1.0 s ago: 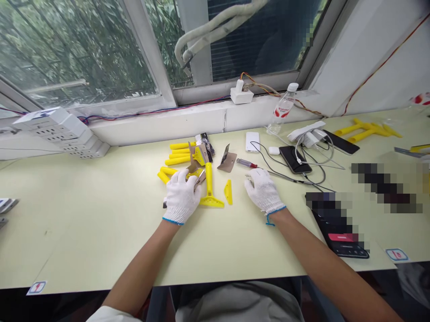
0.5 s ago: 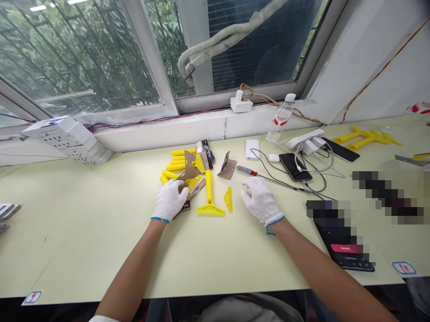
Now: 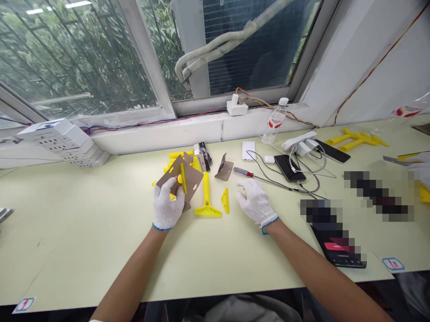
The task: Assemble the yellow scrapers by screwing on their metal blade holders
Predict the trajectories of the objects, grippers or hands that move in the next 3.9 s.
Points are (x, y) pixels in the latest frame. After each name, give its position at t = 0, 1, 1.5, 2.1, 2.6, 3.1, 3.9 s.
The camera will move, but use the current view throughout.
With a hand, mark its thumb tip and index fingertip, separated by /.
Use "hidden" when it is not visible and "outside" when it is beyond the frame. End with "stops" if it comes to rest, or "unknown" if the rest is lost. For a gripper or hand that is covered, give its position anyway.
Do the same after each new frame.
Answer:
yellow scraper with metal blade holder: (183, 178) (230, 191) (227, 192) (216, 233) (215, 236) (229, 234) (225, 232)
brown cardboard packaging card: (189, 179) (191, 175) (212, 154) (210, 161) stops
red-handled screwdriver: (252, 175) (252, 175) (252, 175) (252, 175) (256, 173) (261, 180) (274, 198)
left hand: (179, 188)/(176, 179) (184, 191)/(186, 177) (220, 179)/(217, 168) (224, 238)/(231, 225) (224, 239)/(237, 228) (224, 237)/(233, 237) (229, 235)/(235, 234)
right hand: (238, 190)/(238, 185) (244, 192)/(243, 193) (241, 188)/(236, 190) (245, 189)/(247, 182) (259, 177)/(261, 173) unknown

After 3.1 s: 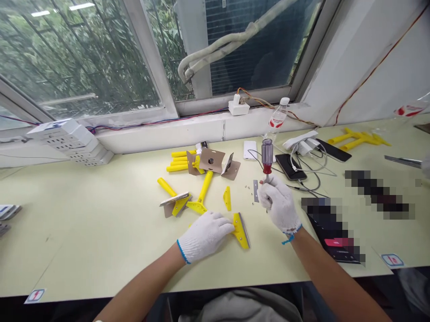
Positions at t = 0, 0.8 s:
red-handled screwdriver: (261, 177) (274, 194)

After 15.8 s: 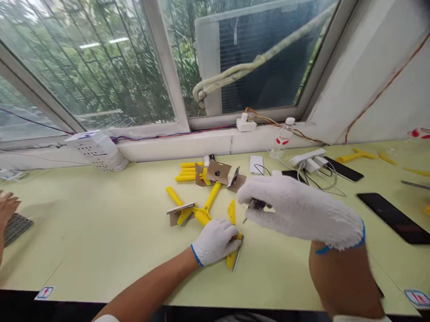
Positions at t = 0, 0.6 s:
yellow scraper with metal blade holder: (225, 243) (218, 230)
left hand: (238, 241)/(234, 238) (230, 226)/(230, 228)

